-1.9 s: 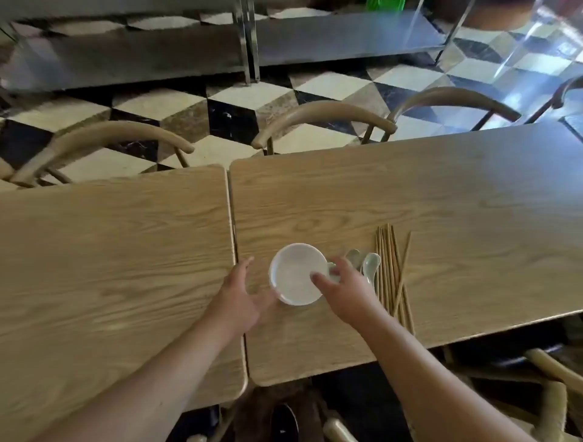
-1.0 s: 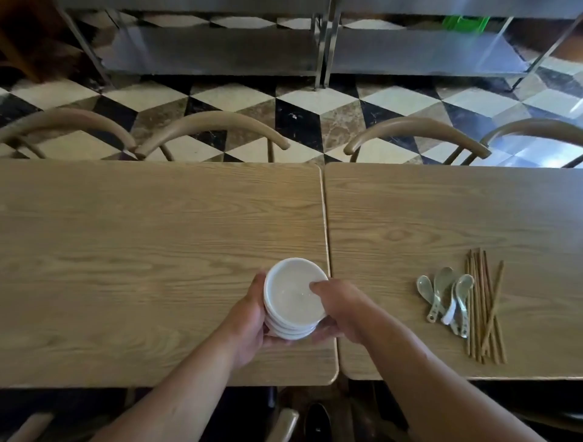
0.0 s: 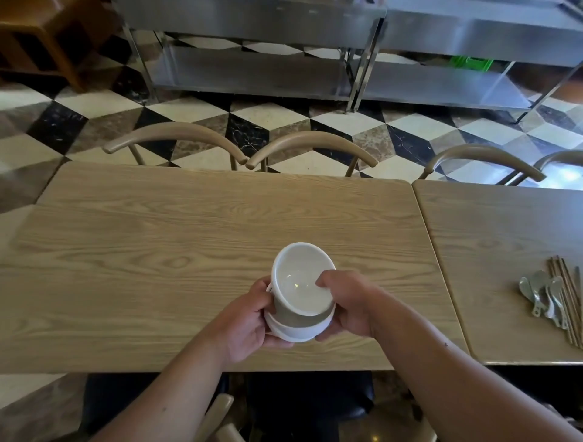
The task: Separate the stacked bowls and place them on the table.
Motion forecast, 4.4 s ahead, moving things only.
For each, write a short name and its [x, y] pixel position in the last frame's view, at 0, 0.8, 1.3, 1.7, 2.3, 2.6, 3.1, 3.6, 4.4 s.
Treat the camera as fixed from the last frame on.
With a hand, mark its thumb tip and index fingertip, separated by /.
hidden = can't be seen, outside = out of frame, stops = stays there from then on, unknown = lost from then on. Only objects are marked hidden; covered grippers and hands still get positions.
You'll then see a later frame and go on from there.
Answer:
white bowl: [303, 279] [333, 251] [332, 292] stops
white bowl: [299, 322] [291, 295] [276, 301] [257, 306] [47, 312] [15, 299] [104, 289] [117, 298] [119, 292]
white bowl: [298, 334] [268, 285] [251, 294] [230, 298] [35, 355] outside [20, 313] [34, 308] outside
white bowl: [297, 340] hidden hidden hidden [32, 363] outside hidden hidden hidden
left hand: [278, 299]/[287, 284] [287, 309]/[284, 283] [273, 315]/[268, 288] [251, 323]/[245, 294] [3, 296]/[32, 295] outside outside/[3, 298] [14, 322]/[19, 291] outside
right hand: [317, 286]/[315, 289] [349, 255]/[344, 259] [355, 303]/[349, 291] [347, 290]/[359, 282] [80, 306]/[82, 296] [36, 298]/[44, 298] [119, 302]/[129, 289] [134, 309]/[139, 297] outside

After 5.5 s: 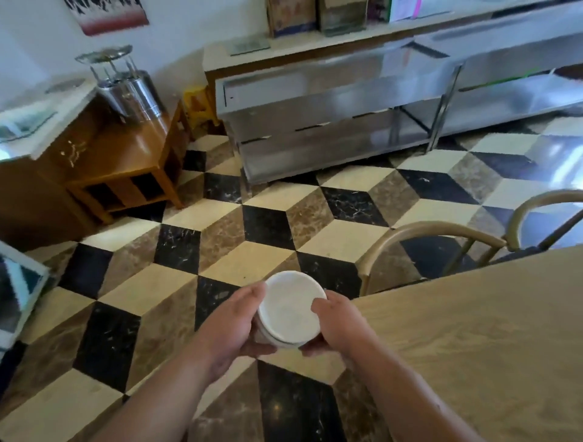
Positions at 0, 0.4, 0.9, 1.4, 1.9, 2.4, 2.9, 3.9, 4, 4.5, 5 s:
white bowl: [292, 306] [313, 193] [377, 167] [468, 192] [524, 231] [511, 213] [480, 281] [475, 317] stops
white bowl: [281, 344] [296, 216] [347, 178] [440, 179] [498, 199] [512, 155] [530, 209] outside outside outside outside
left hand: [264, 282]/[271, 284] [284, 172]/[296, 178] [349, 137]/[362, 149] [459, 161]/[466, 162] [511, 206]/[527, 212] [510, 192]/[526, 202] [518, 221]/[536, 235] outside outside outside outside
right hand: [314, 303]/[310, 294] [330, 190]/[333, 190] [387, 166]/[387, 164] [480, 199]/[473, 195] [535, 236]/[529, 231] [510, 206]/[514, 207] [464, 267]/[476, 277] [570, 272]/[576, 280] outside outside outside

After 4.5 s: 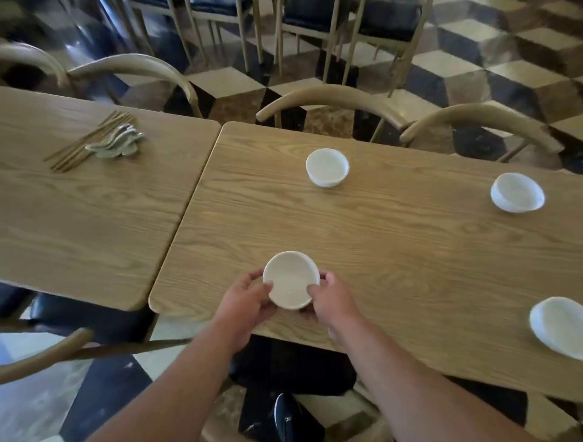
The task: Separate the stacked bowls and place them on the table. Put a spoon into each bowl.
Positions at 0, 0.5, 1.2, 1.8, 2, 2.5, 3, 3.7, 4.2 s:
left hand: [271, 284]/[268, 273] [281, 291]/[277, 275] outside unknown

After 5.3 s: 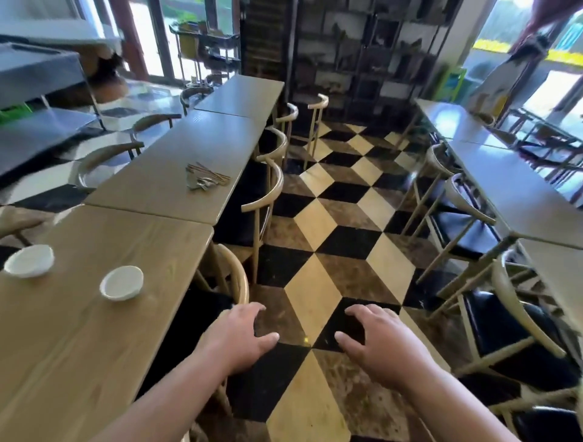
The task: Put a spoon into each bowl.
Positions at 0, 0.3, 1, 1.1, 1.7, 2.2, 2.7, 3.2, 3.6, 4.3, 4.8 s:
green ceramic spoon: hidden hidden [200, 177] [200, 177] [200, 177] [200, 177] [196, 176] [196, 175] [196, 180] [176, 180] [162, 182]
white ceramic spoon: hidden hidden hidden hidden [204, 176] [204, 176] [197, 175] [190, 174] [190, 179] [167, 181] [151, 185]
green ceramic spoon: hidden hidden [191, 185] [191, 185] [191, 185] [191, 185] [191, 185] [190, 187] [192, 187] [165, 188] [143, 190]
green ceramic spoon: hidden hidden [193, 183] [193, 183] [193, 183] [193, 183] [188, 183] [185, 186] [181, 194] [161, 197] [145, 202]
left hand: [279, 330]/[263, 300] [275, 254]/[258, 236] [235, 186]/[219, 184] [227, 179]/[212, 180] [201, 162]/[187, 168] [198, 172]/[202, 180] [201, 183]/[205, 185] [201, 183]/[206, 184] [198, 186]/[205, 187] [183, 191]/[190, 191] [168, 193]/[174, 199]
right hand: [333, 332]/[344, 302] [318, 246]/[322, 230] [261, 168]/[261, 165] [253, 162]/[252, 159] [214, 152]/[214, 152] [202, 167]/[210, 167] [204, 178]/[207, 178] [200, 178]/[202, 180] [202, 183]/[202, 182] [176, 192]/[181, 197] [156, 198]/[159, 204]

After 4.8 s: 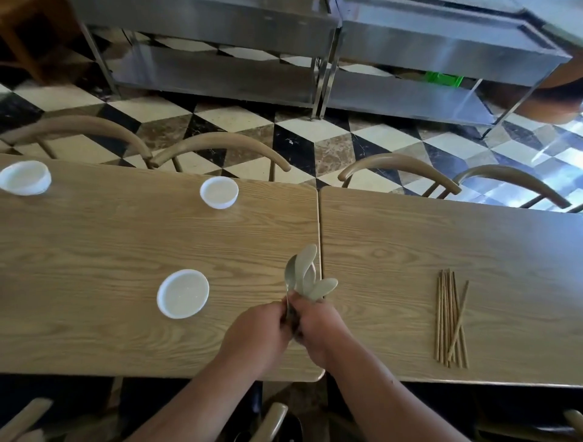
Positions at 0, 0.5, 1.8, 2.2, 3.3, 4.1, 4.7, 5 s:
green ceramic spoon: [322, 289] [280, 270] [198, 288] [185, 297] [195, 296] stops
white ceramic spoon: [311, 274] [270, 258] [109, 287] [119, 282] outside outside outside outside
green ceramic spoon: [305, 262] [262, 248] [110, 273] [117, 269] outside outside outside outside
green ceramic spoon: [291, 272] [252, 261] [104, 289] [107, 288] outside outside outside outside
left hand: [295, 313]/[290, 326] [257, 284]/[242, 295] [111, 299]/[109, 317] [120, 293]/[119, 310] outside outside outside outside
right hand: [289, 292]/[283, 299] [255, 281]/[247, 292] [203, 297]/[203, 306] [198, 292]/[198, 291] outside outside outside outside

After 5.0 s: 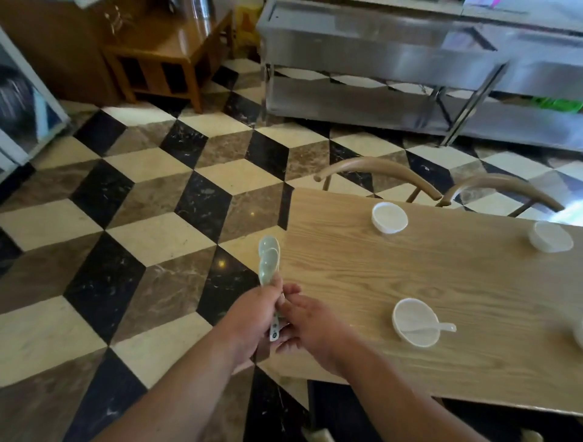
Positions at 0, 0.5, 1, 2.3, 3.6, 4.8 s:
green ceramic spoon: [269, 245] [116, 211] [163, 132] hidden [454, 126] [412, 194]
green ceramic spoon: [268, 266] [98, 215] [150, 131] [363, 78] [460, 139] [464, 202]
left hand: [280, 273]/[300, 299] [102, 219]/[137, 243] [161, 134]/[161, 162] [346, 83]/[343, 89] [435, 135]/[431, 135] [439, 193]/[436, 193]
right hand: [276, 297]/[264, 312] [97, 275]/[77, 291] [152, 171]/[139, 188] [342, 85]/[334, 85] [432, 124]/[429, 116] [414, 198]/[411, 201]

